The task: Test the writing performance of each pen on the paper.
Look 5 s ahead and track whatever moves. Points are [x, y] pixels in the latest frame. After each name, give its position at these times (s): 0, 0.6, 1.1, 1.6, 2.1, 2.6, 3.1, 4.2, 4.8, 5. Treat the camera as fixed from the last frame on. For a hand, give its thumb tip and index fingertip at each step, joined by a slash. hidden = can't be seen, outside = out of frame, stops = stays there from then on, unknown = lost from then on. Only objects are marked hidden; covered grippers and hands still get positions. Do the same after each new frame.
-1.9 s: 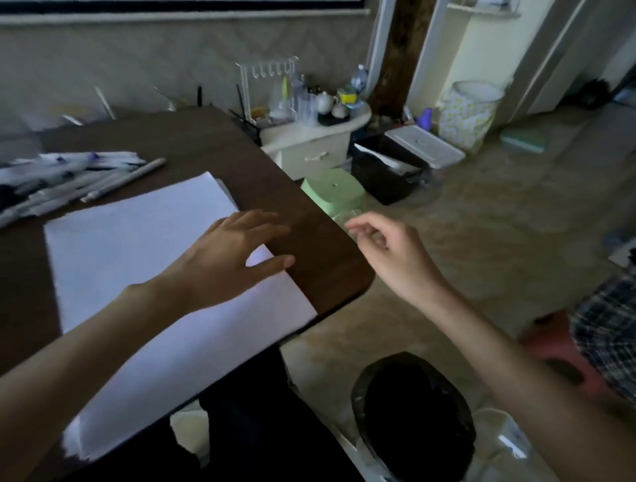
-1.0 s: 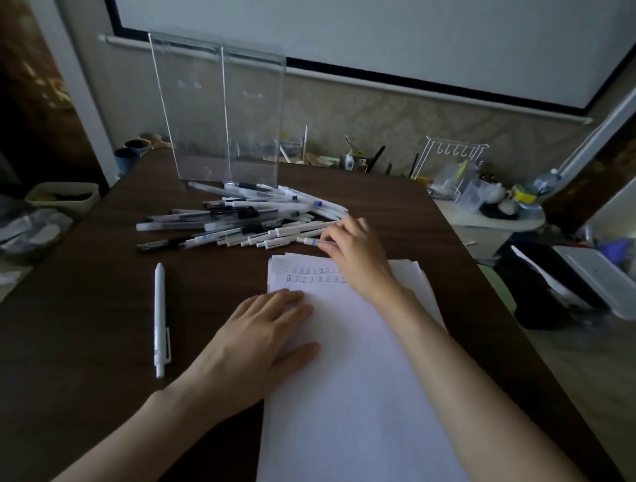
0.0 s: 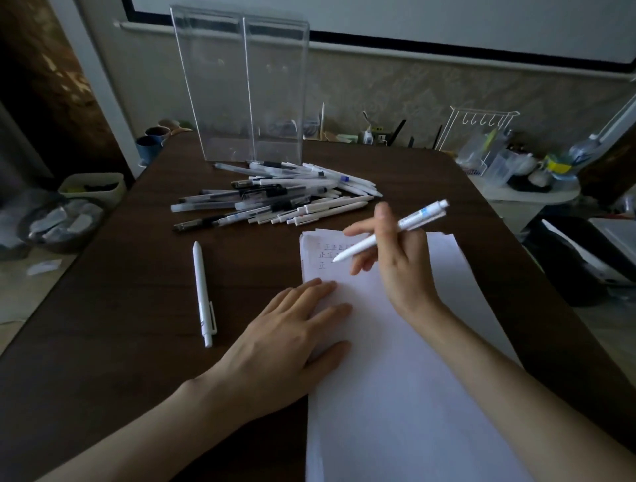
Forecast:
white pen with blue label: [391, 231] [381, 241] [384, 239] [381, 242] [329, 265] [317, 269] [243, 256] [238, 261] stops
white pen with red label: hidden hidden hidden hidden hidden [331, 213] [324, 213] [397, 246] [391, 248] [394, 227]
left hand: [346, 342]/[347, 308] [347, 341]/[348, 300] [347, 341]/[347, 302] [347, 342]/[348, 301] [357, 344]/[346, 259] [338, 336]/[326, 282] [287, 297]/[267, 247] [343, 362]/[354, 310] [343, 356]/[346, 299] [341, 346]/[338, 306]
right hand: [370, 203]/[345, 233] [343, 239]/[361, 250] [347, 241]/[360, 250] [343, 244]/[359, 254] [336, 247]/[316, 224] [332, 257]/[305, 228] [342, 209]/[325, 206] [349, 251]/[375, 262] [346, 229]/[351, 248] [355, 238]/[371, 244]

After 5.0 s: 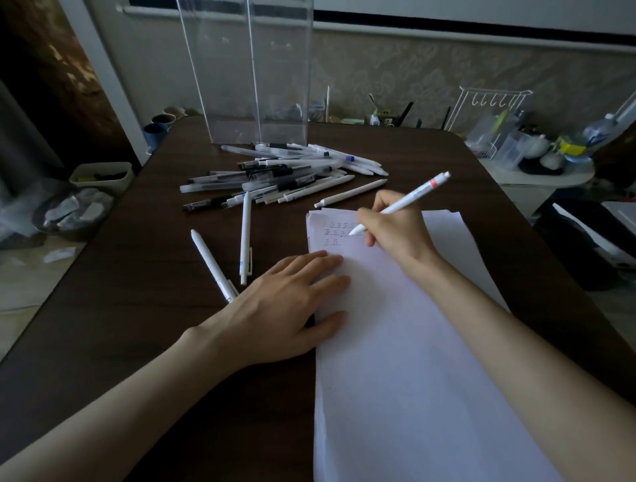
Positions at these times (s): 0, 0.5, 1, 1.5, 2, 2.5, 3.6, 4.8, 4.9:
white pen with red label: [399, 204] [391, 205] [390, 204] [394, 202] [332, 240] [289, 231] [280, 237] stops
white pen with red label: [351, 194] [351, 194] [351, 194] [351, 194] [351, 194] [351, 194] [407, 220] [399, 211] [399, 210]
left hand: [347, 316]/[344, 281] [352, 312]/[355, 272] [351, 311]/[351, 274] [353, 310]/[354, 271] [337, 300]/[337, 242] [317, 277]/[302, 240] [372, 347]/[376, 281] [366, 338]/[366, 285] [366, 339]/[364, 287]
right hand: [361, 215]/[376, 220] [357, 216]/[370, 221] [357, 216]/[373, 221] [359, 208]/[376, 218] [347, 228]/[318, 206] [353, 217]/[330, 191] [355, 228]/[382, 237] [357, 219]/[376, 226] [358, 223]/[377, 229]

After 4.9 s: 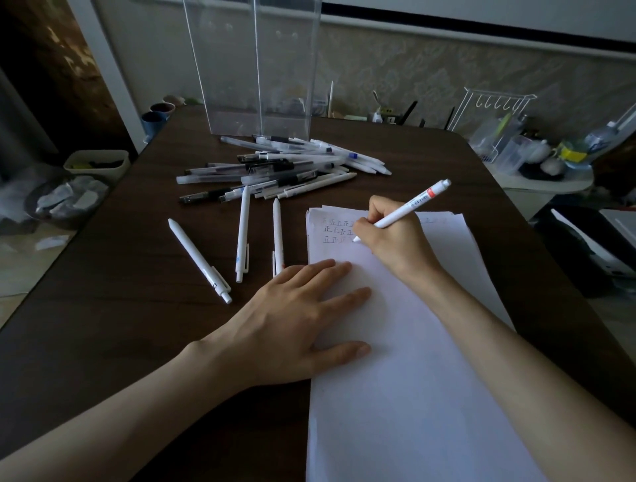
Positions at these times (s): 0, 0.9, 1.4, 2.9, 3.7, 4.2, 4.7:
white retractable pen: [200, 260] [200, 260] [200, 260] [149, 236] [135, 276] stops
white pen with blue label: [242, 234] [242, 234] [242, 234] [166, 229] [157, 253] stops
white pen with red label: [278, 237] [278, 237] [278, 237] [178, 221] [160, 265] stops
white pen with red label: [401, 211] [407, 208] [331, 249] [197, 225] [173, 262] stops
white pen with blue label: hidden hidden [320, 185] [308, 186] [369, 157] [416, 211] [400, 224]
left hand: [364, 344]/[363, 289] [364, 342]/[366, 285] [337, 305]/[338, 257] [203, 253]/[203, 201] [298, 252]/[308, 226] [359, 302]/[369, 274] [359, 303]/[366, 276]
right hand: [359, 223]/[378, 229] [359, 212]/[378, 224] [353, 232]/[327, 205] [321, 192]/[299, 184] [336, 159]/[334, 158] [372, 207]/[388, 202] [356, 215]/[365, 219]

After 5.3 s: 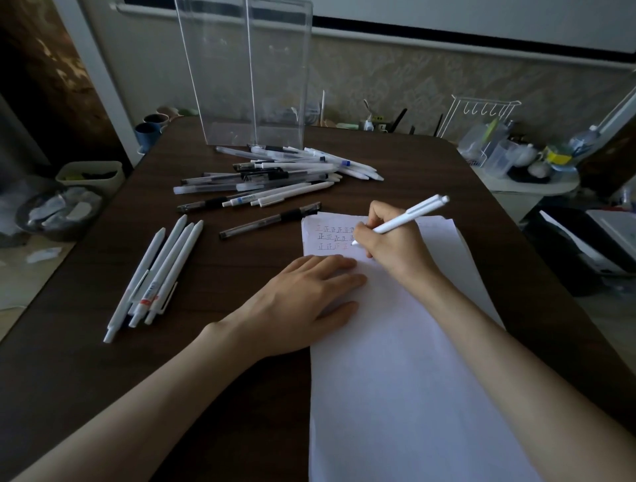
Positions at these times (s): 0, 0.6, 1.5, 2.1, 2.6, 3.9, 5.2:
white pen with blue label: [400, 220] [402, 218] [337, 253] [273, 243] [232, 269] stops
clear gel pen with black cap: [270, 221] [270, 221] [270, 221] [270, 221] [275, 181] [442, 194] [413, 210]
left hand: [358, 305]/[366, 275] [356, 305]/[366, 276] [359, 308]/[356, 229] [295, 282]/[295, 255] [241, 302]/[227, 285] [386, 269]/[368, 234] [388, 296]/[370, 272]
right hand: [359, 227]/[375, 233] [362, 228]/[378, 234] [356, 230]/[339, 206] [332, 215]/[306, 194] [286, 190]/[284, 185] [399, 196]/[409, 207] [366, 219]/[380, 228]

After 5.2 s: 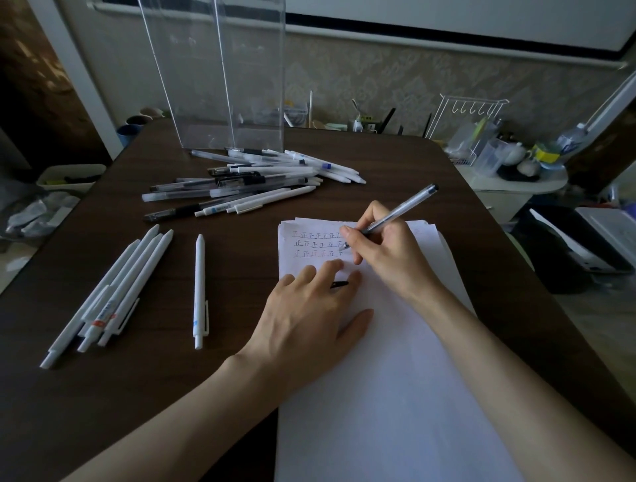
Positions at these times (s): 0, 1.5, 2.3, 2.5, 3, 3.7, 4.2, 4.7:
white pen with blue label: [200, 290] [200, 290] [200, 290] [208, 249] [124, 255] [138, 288] stops
clear gel pen with black cap: [390, 217] [398, 227] [218, 260] [213, 245] [128, 247] [161, 275] stops
white pen with red label: [276, 199] [276, 199] [276, 199] [276, 199] [266, 200] [270, 181] [440, 233] [392, 245]
left hand: [364, 307]/[349, 281] [339, 257]/[327, 267] [239, 304]/[211, 262] [270, 277]/[256, 240] [222, 273]/[203, 241] [220, 280]/[200, 267] [359, 325]/[371, 296] [358, 327]/[369, 293]
right hand: [344, 226]/[358, 235] [342, 228]/[353, 246] [315, 240]/[313, 246] [315, 236]/[312, 243] [253, 201]/[248, 191] [259, 182]/[252, 180] [379, 221]/[401, 246] [378, 223]/[384, 192]

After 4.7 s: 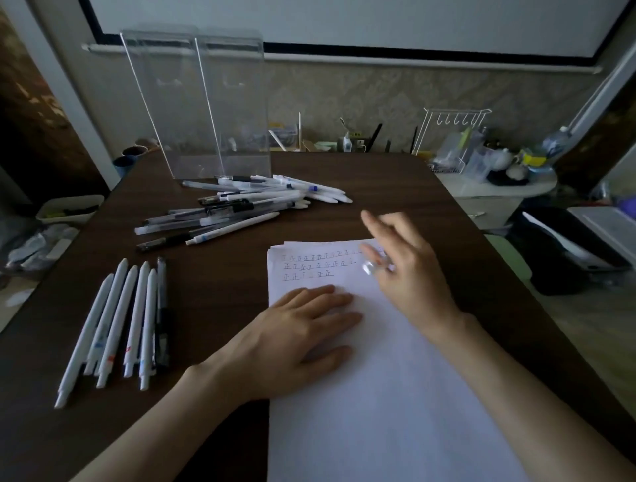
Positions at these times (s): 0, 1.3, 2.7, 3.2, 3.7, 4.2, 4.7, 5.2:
white pen with red label: [376, 264] [378, 238] [373, 261] [311, 275] [189, 266] [185, 290] [192, 307] [192, 307]
white pen with blue label: [233, 228] [233, 228] [233, 228] [233, 228] [233, 228] [225, 226] [401, 244] [422, 228]
left hand: [348, 346]/[358, 312] [347, 346]/[352, 308] [342, 324]/[331, 290] [335, 339]/[324, 313] [201, 306]/[198, 304] [220, 331]/[204, 308] [339, 331]/[338, 306] [368, 345]/[373, 301]
right hand: [362, 243]/[366, 213] [340, 248]/[356, 259] [323, 243]/[336, 243] [337, 268]/[302, 235] [297, 238]/[271, 220] [222, 223]/[225, 220] [344, 244]/[382, 256] [403, 211]/[383, 214]

